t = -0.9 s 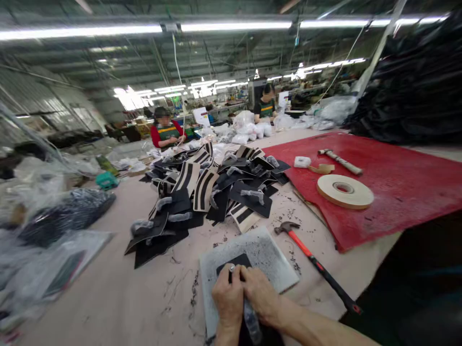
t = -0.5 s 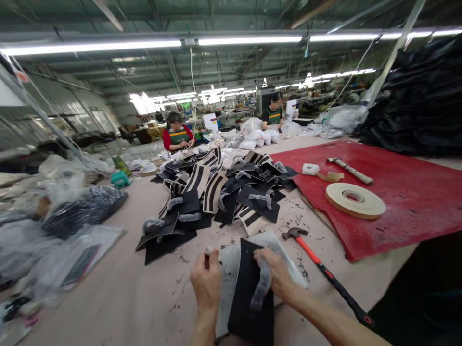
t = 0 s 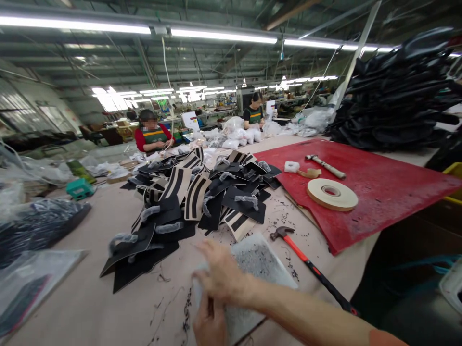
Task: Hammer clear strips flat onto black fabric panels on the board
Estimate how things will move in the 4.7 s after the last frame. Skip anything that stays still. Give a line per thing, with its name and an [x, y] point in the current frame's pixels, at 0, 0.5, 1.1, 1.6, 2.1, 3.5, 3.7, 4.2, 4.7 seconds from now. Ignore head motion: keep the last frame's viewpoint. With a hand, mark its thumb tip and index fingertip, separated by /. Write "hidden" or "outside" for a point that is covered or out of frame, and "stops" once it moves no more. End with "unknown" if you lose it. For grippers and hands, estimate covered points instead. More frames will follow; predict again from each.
red and black claw hammer: [310, 265] [310, 265] [310, 265] [310, 265] [310, 265] [288, 238] [286, 279] [304, 259] [311, 260]
small white-wrapped punch tool: [205, 283] [213, 291] [213, 285] [233, 273] [237, 272] [240, 273] [243, 278] [241, 273] [238, 251]
black fabric panel with clear strip: [245, 204] [242, 211] [256, 322] [261, 319] [264, 319] [263, 322] stops
left hand: [218, 288]/[218, 289] [219, 289]/[218, 292] [216, 281]/[216, 280] [233, 270]/[233, 267] [239, 273]/[240, 270] [243, 277]/[247, 275] [244, 277]/[248, 276] [244, 277]/[247, 275] [245, 252]/[240, 253]
right hand: [196, 276]/[194, 250] [242, 206]/[244, 201] [253, 317]/[250, 293] [252, 317]/[251, 292] [267, 290]/[266, 277] [285, 250]/[288, 258] [281, 272]/[288, 278] [287, 263]/[281, 254] [253, 322]/[244, 315]

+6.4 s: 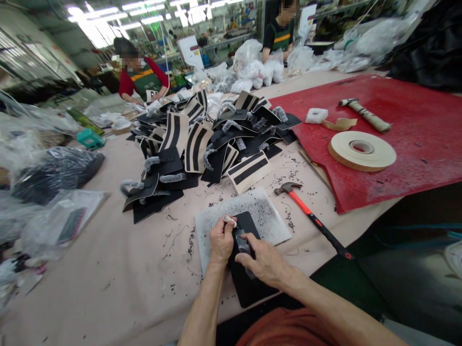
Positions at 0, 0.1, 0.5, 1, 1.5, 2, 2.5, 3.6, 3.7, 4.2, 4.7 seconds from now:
red and black claw hammer: [311, 215] [311, 215] [312, 215] [297, 213] [277, 234] [293, 221] [308, 217] stops
small white-wrapped punch tool: [230, 221] [232, 222] [234, 219] [234, 221] [236, 225] [235, 221] [234, 223] [212, 230] [210, 231] [211, 230] [213, 226]
black fabric panel with striped back and clear strip: [249, 171] [249, 171] [249, 171] [249, 171] [249, 171] [249, 171] [249, 171] [249, 171] [249, 171] [258, 161] [256, 234]
left hand: [232, 221]/[234, 218] [234, 222]/[237, 220] [234, 221]/[237, 218] [236, 224]/[240, 223] [237, 224]/[241, 224] [236, 225]/[241, 223] [236, 225]/[239, 222] [200, 232]/[217, 241] [211, 232]/[215, 234] [213, 230]/[213, 231] [218, 225]/[219, 230]
right hand: [241, 250]/[243, 238] [259, 234]/[260, 225] [311, 216]/[310, 213] [284, 212]/[291, 221] [271, 228]/[277, 235] [287, 224]/[292, 229] [255, 242]/[246, 232] [192, 227]/[192, 219] [221, 189]/[227, 182] [248, 169]/[249, 163] [266, 262]/[272, 267]

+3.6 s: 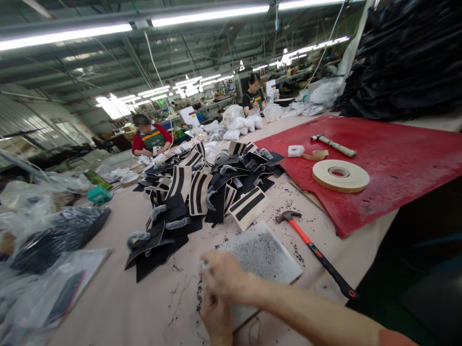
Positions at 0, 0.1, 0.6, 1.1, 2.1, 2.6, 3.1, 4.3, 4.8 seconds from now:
red and black claw hammer: [313, 247] [313, 247] [313, 247] [313, 247] [313, 247] [313, 246] [292, 233] [306, 241] [308, 239]
small white-wrapped punch tool: [222, 276] [220, 277] [221, 276] [222, 270] [233, 257] [236, 256] [241, 256] [240, 258] [233, 259]
black fabric panel with striped back and clear strip: [249, 208] [249, 208] [255, 197] [266, 273] [265, 297] [265, 298] [265, 298] [265, 298] [259, 282]
left hand: [210, 280]/[228, 290] [221, 278]/[225, 281] [223, 276]/[223, 277] [227, 269]/[229, 274] [231, 254]/[233, 253] [237, 256]/[239, 253] [242, 257]/[245, 254] [257, 260]/[260, 254] unknown
right hand: [202, 274]/[201, 265] [226, 229]/[230, 220] [247, 205]/[247, 199] [282, 306]/[290, 312] [294, 331]/[299, 335] [321, 263]/[320, 251] [284, 230]/[290, 244] [295, 241]/[304, 248] unknown

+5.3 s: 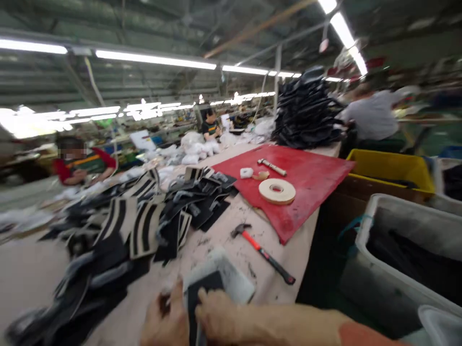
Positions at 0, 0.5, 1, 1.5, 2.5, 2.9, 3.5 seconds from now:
red and black claw hammer: [261, 251] [261, 251] [261, 251] [261, 251] [255, 251] [237, 275] [238, 277]
small white-wrapped punch tool: [172, 308] [165, 313] [189, 298] [189, 302] [197, 298] stops
black fabric panel with striped back and clear strip: [206, 308] [220, 331] [223, 342] [221, 345] stops
right hand: [204, 324]/[203, 318] [212, 323]/[214, 303] [216, 339]/[210, 314] [211, 345]/[208, 317] [248, 251]/[251, 258] [230, 279]/[239, 280] [232, 274]/[241, 280]

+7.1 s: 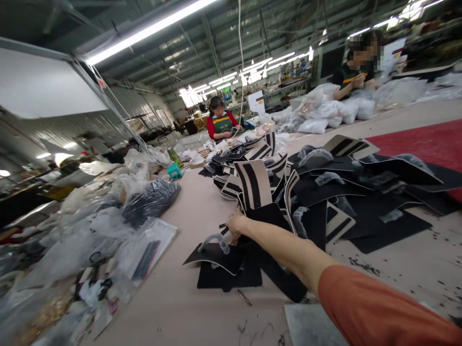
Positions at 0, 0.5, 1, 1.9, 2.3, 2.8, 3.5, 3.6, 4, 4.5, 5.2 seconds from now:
black fabric panel with clear strip: [214, 253] [214, 253] [264, 309] outside outside outside outside outside outside outside outside
curved beige and black striped panel: [230, 231] [270, 241] [269, 236] stops
right hand: [221, 226]/[222, 219] [268, 268]/[254, 247] unknown

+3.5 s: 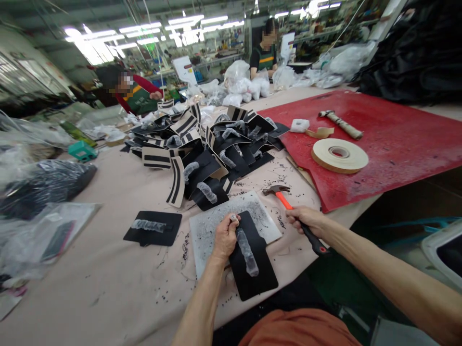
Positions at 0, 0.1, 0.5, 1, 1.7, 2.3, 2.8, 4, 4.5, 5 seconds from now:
red and black claw hammer: [295, 215] [290, 210] [284, 209] [293, 199] [290, 218] [290, 218] [290, 218] [290, 218] [291, 216] [282, 207]
small white-wrapped punch tool: [235, 220] [235, 220] [235, 219] [236, 219] [235, 220] [195, 209] [210, 216] [229, 218] [234, 220] [234, 218]
black fabric panel with clear strip: [252, 256] [252, 256] [252, 256] [252, 256] [252, 256] [248, 255] [260, 238] [252, 252] [252, 257] [252, 257]
left hand: [236, 220]/[240, 218] [236, 221]/[240, 219] [237, 221]/[241, 220] [237, 221]/[241, 221] [237, 221]/[241, 218] [200, 204]/[198, 206] [214, 213]/[212, 214] [232, 219]/[233, 217] [235, 220]/[237, 217] [235, 222]/[239, 219]
right hand: [285, 212]/[289, 217] [282, 208]/[286, 216] [274, 216]/[278, 221] [281, 207]/[283, 216] [255, 229]/[251, 221] [236, 241]/[228, 231] [249, 236]/[251, 232] [258, 236]/[257, 225] [283, 210]/[285, 219] [271, 216]/[276, 221]

